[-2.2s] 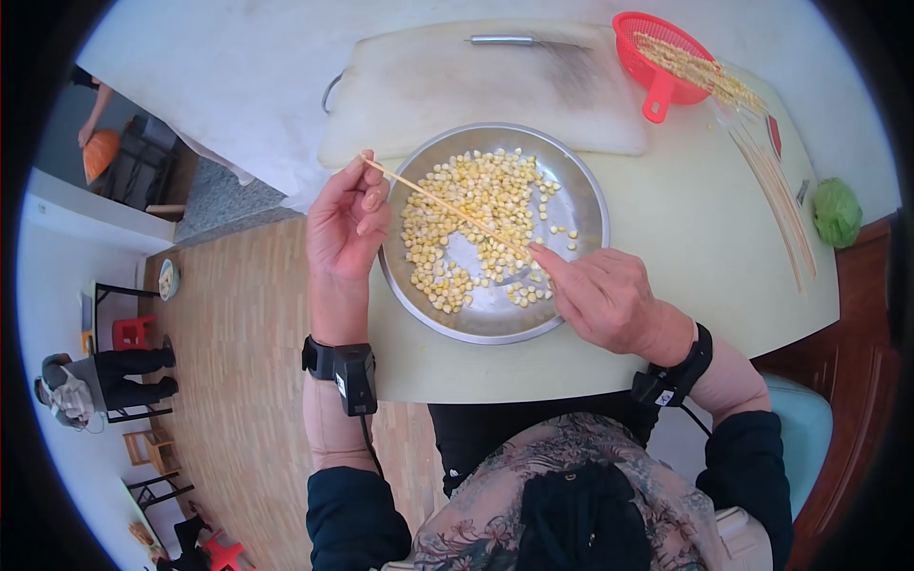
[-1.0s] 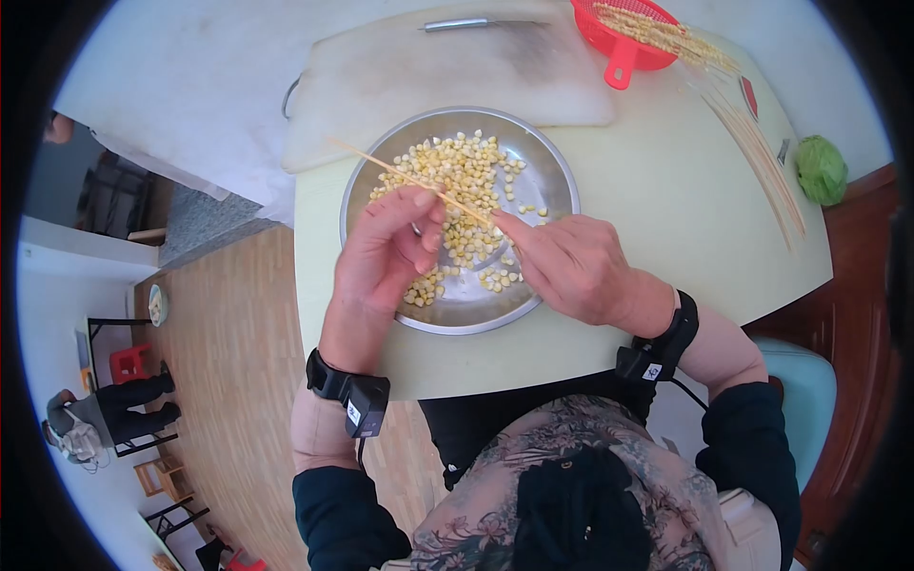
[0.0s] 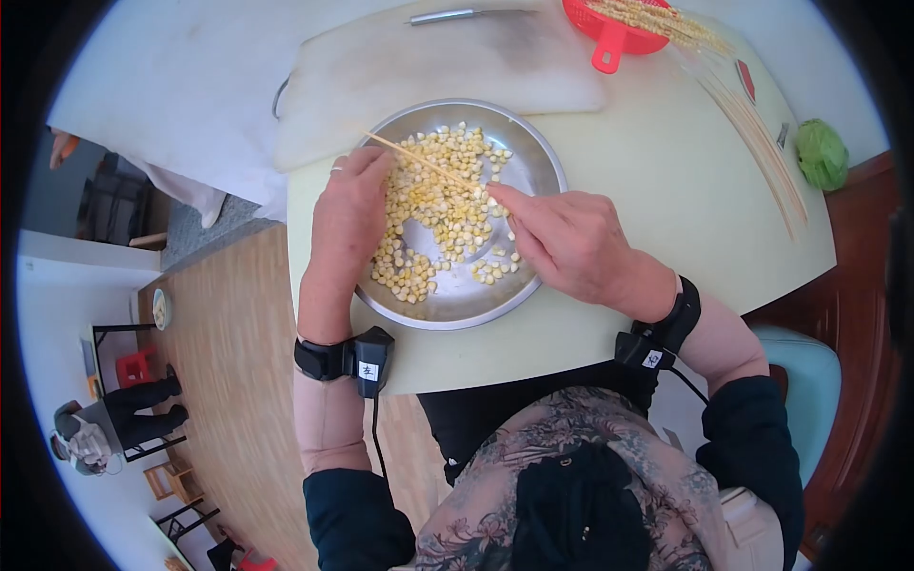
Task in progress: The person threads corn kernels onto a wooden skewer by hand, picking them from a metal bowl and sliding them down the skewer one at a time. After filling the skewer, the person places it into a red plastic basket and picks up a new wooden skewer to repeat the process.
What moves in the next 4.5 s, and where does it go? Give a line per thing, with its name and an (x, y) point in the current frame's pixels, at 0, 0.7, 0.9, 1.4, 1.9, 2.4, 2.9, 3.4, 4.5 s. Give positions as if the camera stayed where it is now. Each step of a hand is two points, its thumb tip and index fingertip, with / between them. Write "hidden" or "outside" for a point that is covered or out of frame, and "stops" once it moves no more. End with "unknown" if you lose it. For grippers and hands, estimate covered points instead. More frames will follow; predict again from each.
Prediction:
wooden skewer with corn kernels: (443, 171) (443, 170) (441, 170) (436, 173) (445, 171) (437, 185) (433, 190) stops
left hand: (376, 180)/(387, 156) (371, 163)/(380, 155) (366, 167)/(379, 153) (372, 180)/(377, 166) (372, 190)/(374, 186) (335, 153)/(336, 142) (324, 153)/(326, 142) stops
right hand: (521, 228)/(501, 188) (523, 225)/(502, 188) (522, 224)/(501, 188) (518, 225)/(496, 188) (521, 227)/(499, 189) (525, 235)/(502, 202) (523, 241)/(499, 208) (526, 244)/(501, 209) (524, 249)/(499, 213)

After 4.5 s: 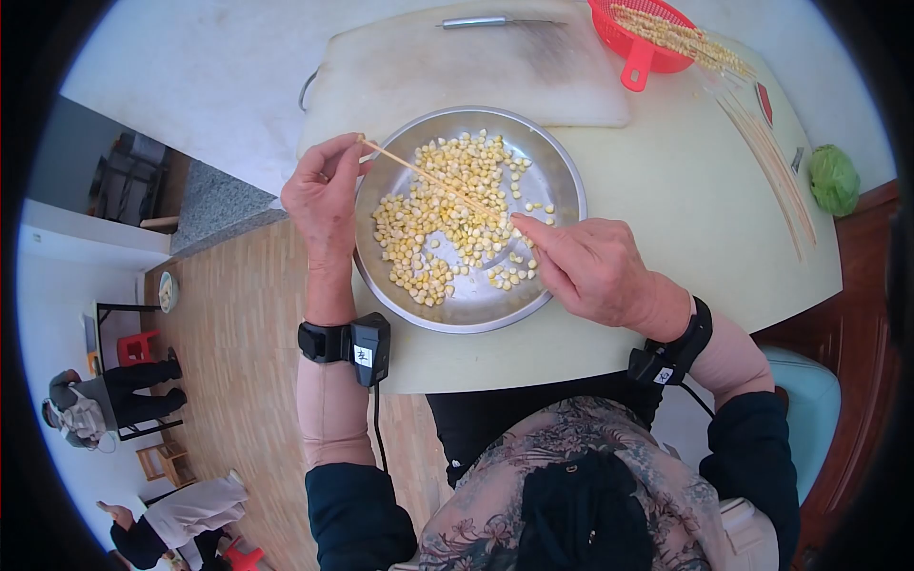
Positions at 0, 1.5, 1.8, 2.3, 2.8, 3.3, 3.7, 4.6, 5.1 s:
wooden skewer with corn kernels: (461, 196) (463, 181) (474, 177) (478, 178) (478, 180) (475, 179) (463, 190) stops
yellow corn kernel: (361, 138) (498, 204) hidden hidden hidden hidden hidden hidden hidden
yellow corn kernel: hidden hidden hidden hidden hidden (426, 195) (363, 143) (355, 143) (356, 142)
left hand: (354, 147)/(354, 135) (462, 205)/(473, 191) (396, 175)/(405, 163) (416, 209)/(423, 192) (413, 228)/(421, 218) (416, 200)/(420, 197) (358, 150)/(368, 143) (347, 146)/(354, 138) (349, 146)/(356, 139)
right hand: (544, 257)/(523, 220) (549, 241)/(524, 207) (547, 237)/(530, 200) (550, 238)/(534, 199) (557, 231)/(532, 200) (550, 233)/(533, 202) (548, 243)/(528, 212) stops

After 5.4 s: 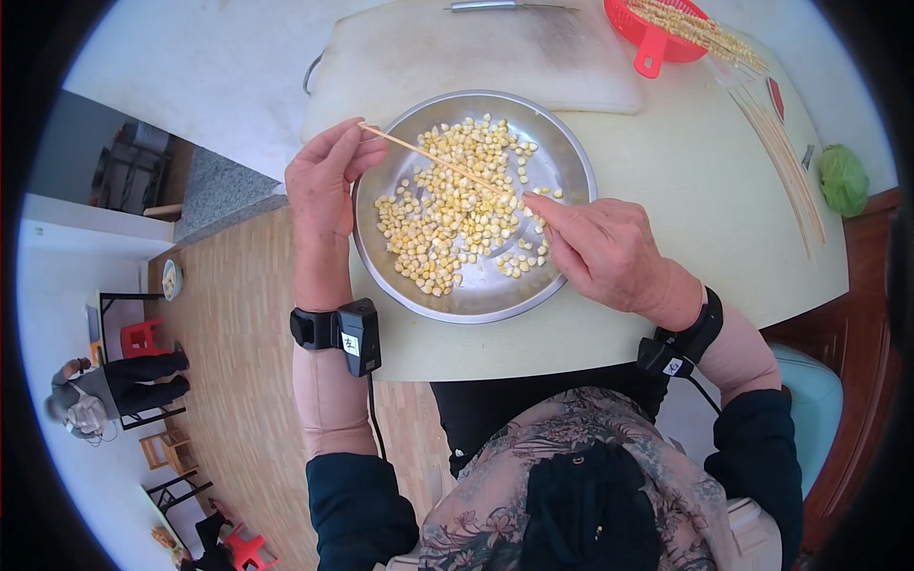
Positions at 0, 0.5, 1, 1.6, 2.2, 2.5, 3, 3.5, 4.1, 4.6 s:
yellow corn kernel: (361, 124) (359, 124) (363, 127) (362, 129) (364, 127) (356, 121) (359, 125) (362, 126) (457, 159) hidden
left hand: (353, 130)/(360, 121) (350, 129)/(357, 121) (355, 130)/(357, 122) (351, 131)/(356, 125) (352, 130)/(358, 123) (347, 126)/(351, 117) (349, 128)/(354, 121) (354, 128)/(358, 122) (444, 162)/(449, 150) (460, 178)/(470, 161)

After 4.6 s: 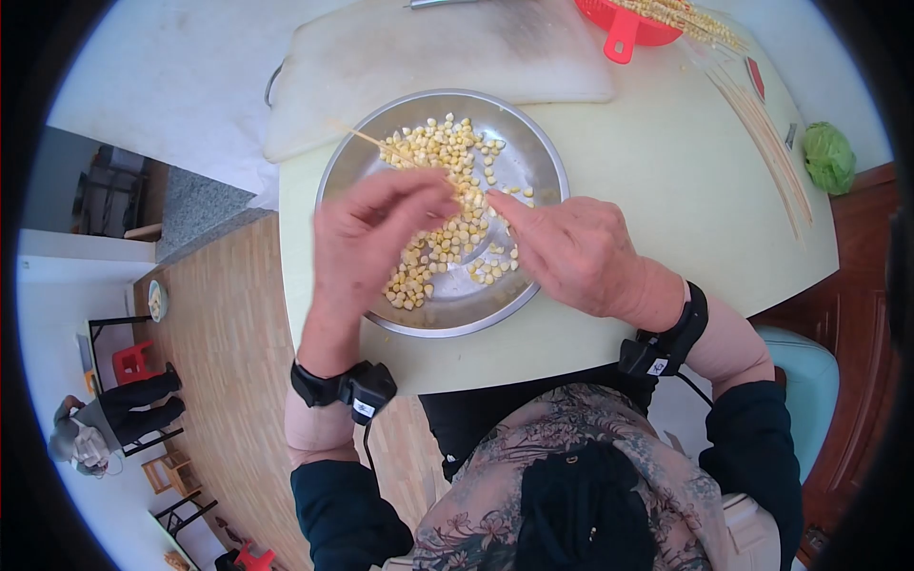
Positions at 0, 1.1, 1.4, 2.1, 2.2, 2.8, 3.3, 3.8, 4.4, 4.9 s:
wooden skewer with corn kernels: (437, 174) (445, 167) (439, 168) (424, 186) (424, 185) (425, 189) (432, 187) stops
yellow corn kernel: hidden hidden (364, 157) (312, 143) (313, 143) (314, 147) (310, 136) (310, 134) (315, 140) (318, 139)
left hand: (421, 188)/(431, 168) (381, 181)/(382, 169) (357, 161)/(359, 156) (311, 148)/(311, 135) (310, 148)/(310, 136) (308, 150)/(309, 137) (305, 144)/(303, 131) (304, 142)/(302, 126) (314, 145)/(311, 131) (314, 147)/(312, 133)
right hand: (526, 237)/(502, 194) (529, 226)/(507, 187) (527, 227)/(507, 190) (524, 241)/(497, 207) (525, 242)/(497, 208) (528, 246)/(497, 209) (521, 239)/(499, 212) (520, 235)/(493, 211) (529, 239)/(505, 208) (532, 237)/(508, 206)

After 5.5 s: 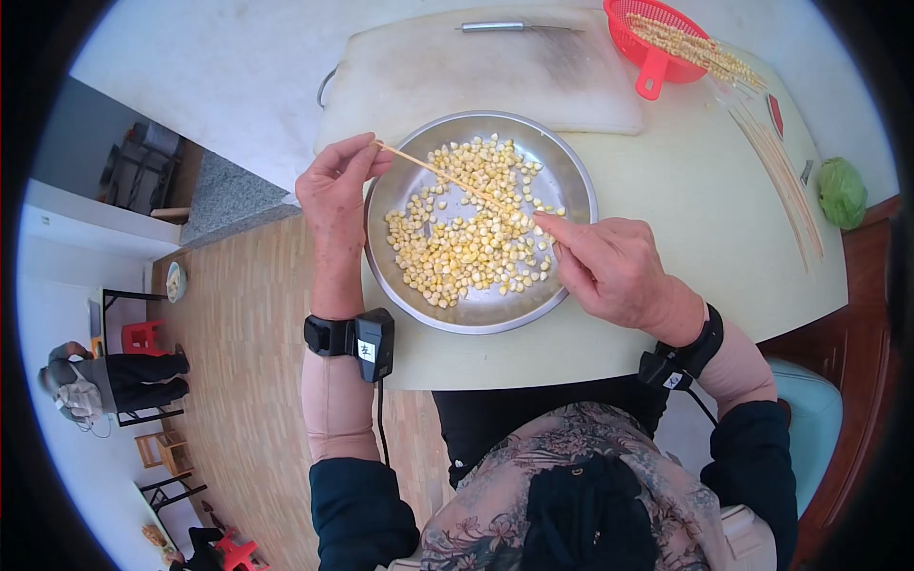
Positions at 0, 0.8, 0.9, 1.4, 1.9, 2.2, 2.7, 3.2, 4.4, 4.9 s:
wooden skewer with corn kernels: (478, 194) (478, 195) (479, 195) (476, 198) (475, 198) (476, 200) (476, 199) (478, 192) (480, 120) (523, 101)
yellow corn kernel: (377, 141) (376, 143) (376, 143) (378, 144) (376, 144) (377, 144) (380, 145) (422, 156) (495, 119) (539, 103)
left hand: (372, 146)/(370, 135) (373, 147)/(372, 137) (373, 147)/(372, 137) (373, 149)/(372, 139) (372, 147)/(371, 137) (374, 148)/(373, 138) (376, 148)/(377, 137) (411, 160)/(416, 148) (421, 181)/(423, 174) (438, 201)/(436, 197)
right hand: (564, 248)/(546, 217) (563, 250)/(543, 219) (563, 250)/(543, 218) (558, 257)/(540, 224) (557, 258)/(539, 222) (557, 262)/(538, 225) (556, 258)/(539, 223) (553, 254)/(539, 219) (590, 138)/(558, 115) (639, 107)/(604, 89)

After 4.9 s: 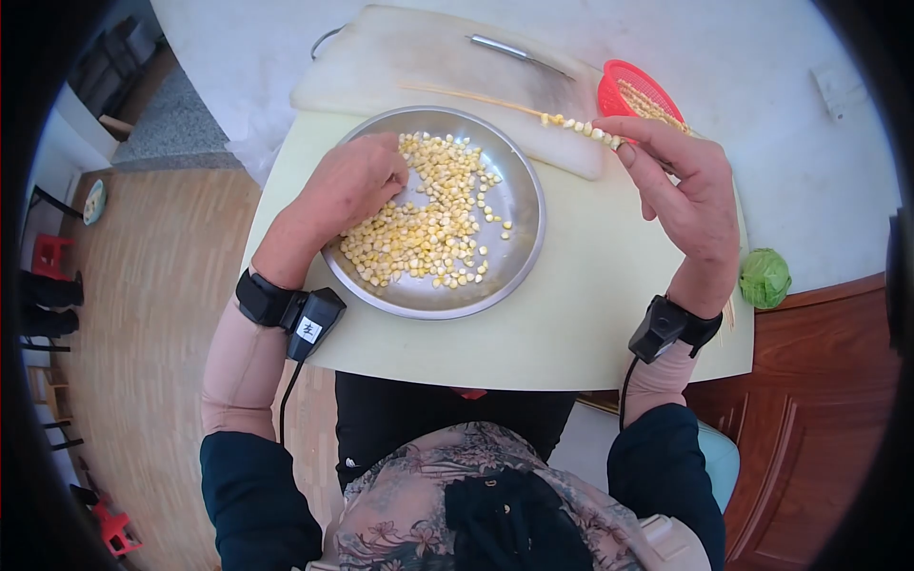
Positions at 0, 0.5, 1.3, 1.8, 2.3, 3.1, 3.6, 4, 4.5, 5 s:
wooden skewer with corn kernels: (531, 111) (567, 94) (496, 117) (491, 146) (508, 144) (500, 135) (492, 132) (480, 136) (463, 137) (454, 140)
yellow corn kernel: (544, 118) (583, 104) (543, 145) (522, 151) (541, 153) (534, 146) (526, 144) (511, 149) hidden hidden
yellow corn kernel: hidden hidden hidden hidden (388, 117) (378, 105) (376, 103) stops
left hand: (397, 183)/(396, 178) (403, 165)/(405, 162) (358, 123)/(373, 112) (398, 135)/(408, 122) (385, 119)/(394, 107) (375, 108)/(380, 99) (375, 106)/(379, 99) (365, 106)/(370, 99) stops
right hand: (627, 150)/(604, 126) (667, 151)/(643, 126) (608, 152)/(588, 137) (549, 165)/(538, 150) (577, 169)/(567, 153) (570, 165)/(561, 143) (567, 163)/(552, 140) (560, 191)/(539, 148) (539, 202)/(528, 154) (526, 202)/(518, 165)

